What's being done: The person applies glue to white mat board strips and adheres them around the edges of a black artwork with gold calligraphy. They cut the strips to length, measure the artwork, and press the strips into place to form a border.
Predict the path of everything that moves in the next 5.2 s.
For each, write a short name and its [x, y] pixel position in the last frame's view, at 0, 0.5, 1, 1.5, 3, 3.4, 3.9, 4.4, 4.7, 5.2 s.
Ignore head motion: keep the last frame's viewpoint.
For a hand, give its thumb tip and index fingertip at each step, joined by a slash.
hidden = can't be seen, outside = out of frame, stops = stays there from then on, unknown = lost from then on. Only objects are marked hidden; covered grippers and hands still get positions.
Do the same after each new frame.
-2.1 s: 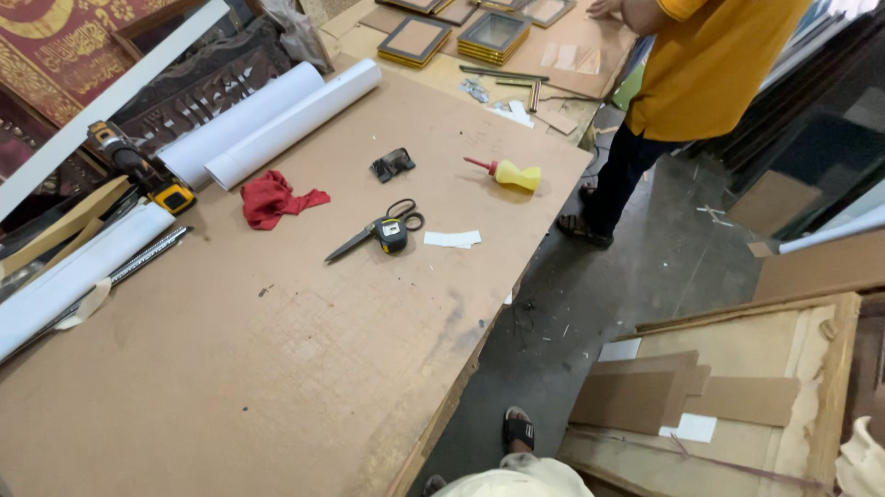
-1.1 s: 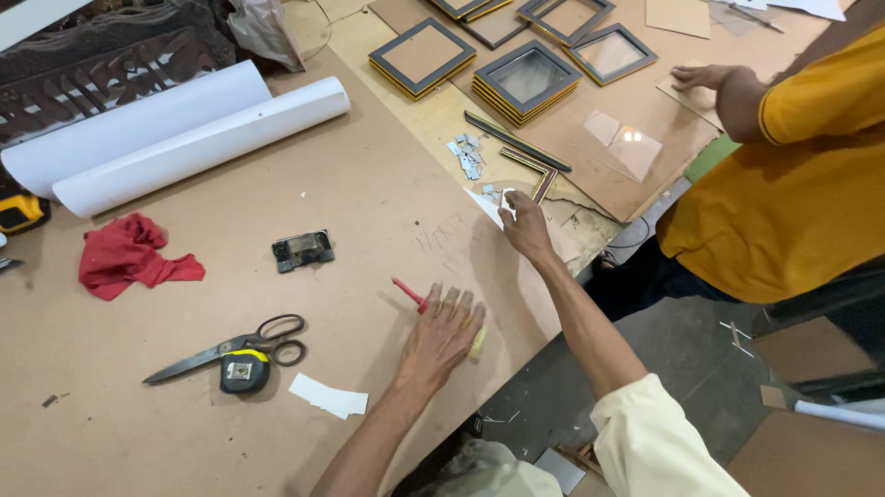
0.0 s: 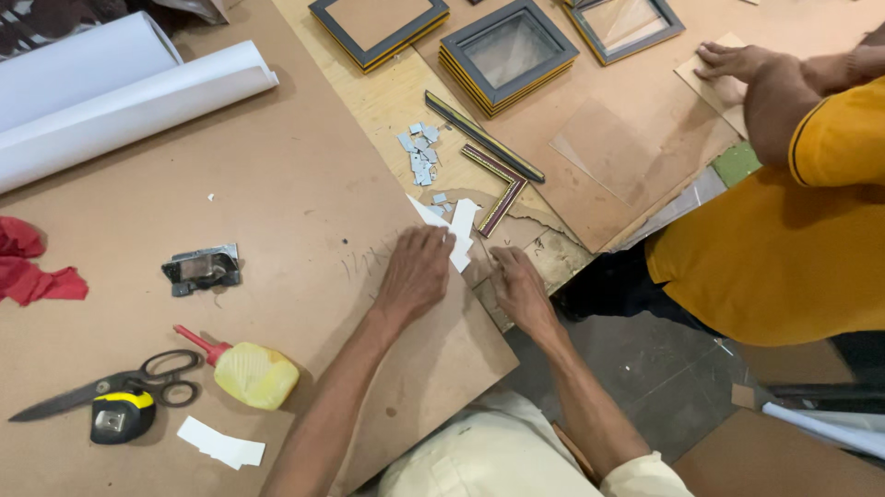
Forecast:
large brown board with handwritten numbers: [173, 304] [173, 304] [118, 334] [114, 323] [119, 334] [121, 332] [109, 341] [79, 332] [61, 340] [98, 333]
long white mat board strip: [462, 225] [462, 223] [460, 221] [460, 180] [459, 163] [458, 162] [449, 157] [445, 167] [412, 166] [437, 208]
wide white mat board offcut: [431, 218] [431, 218] [431, 218] [431, 218] [448, 276] [454, 279] [457, 325] [464, 299] [465, 301] [452, 309]
left hand: [446, 266]/[450, 236] [466, 268]/[438, 222] [455, 263]/[429, 222] [447, 259]/[413, 225] [445, 252]/[412, 219] [444, 252]/[412, 215] [435, 255]/[398, 211] [431, 211]/[387, 223] [375, 195]/[356, 207] [394, 233]/[387, 231]
right hand: [492, 272]/[493, 252] [488, 245]/[490, 213] [496, 284]/[514, 252] [478, 275]/[477, 250] [435, 252]/[428, 219] [433, 248]/[433, 215] [400, 263]/[405, 228] [393, 291]/[364, 275] [395, 288]/[363, 280] [393, 307]/[394, 314]

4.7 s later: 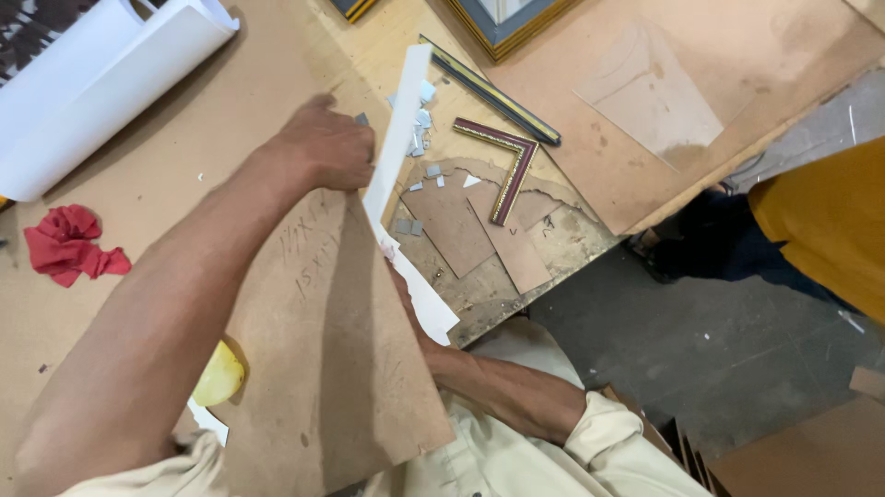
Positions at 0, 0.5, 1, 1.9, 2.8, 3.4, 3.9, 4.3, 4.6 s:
large brown board with handwritten numbers: [149, 290] [168, 281] [170, 280] [178, 282] [187, 281] [186, 281] [182, 285] [165, 278] [164, 278]
long white mat board strip: [397, 131] [441, 174] [444, 175] [457, 171] [473, 169] [472, 171] [472, 184] [442, 196] [436, 190]
left hand: [355, 169]/[341, 182] [395, 203]/[391, 199] [386, 215]/[386, 210] [392, 214]/[396, 206] [401, 215]/[411, 205] [404, 219]/[412, 208] [413, 225]/[419, 212] [379, 233]/[384, 219] [375, 227]/[379, 214]
right hand: [367, 276]/[344, 264] [377, 291]/[382, 296] [426, 236]/[426, 227] [460, 234]/[448, 193] [411, 194]/[438, 166] [426, 229]/[421, 186] [429, 234]/[433, 200] [449, 265]/[443, 223] [451, 254]/[442, 223]

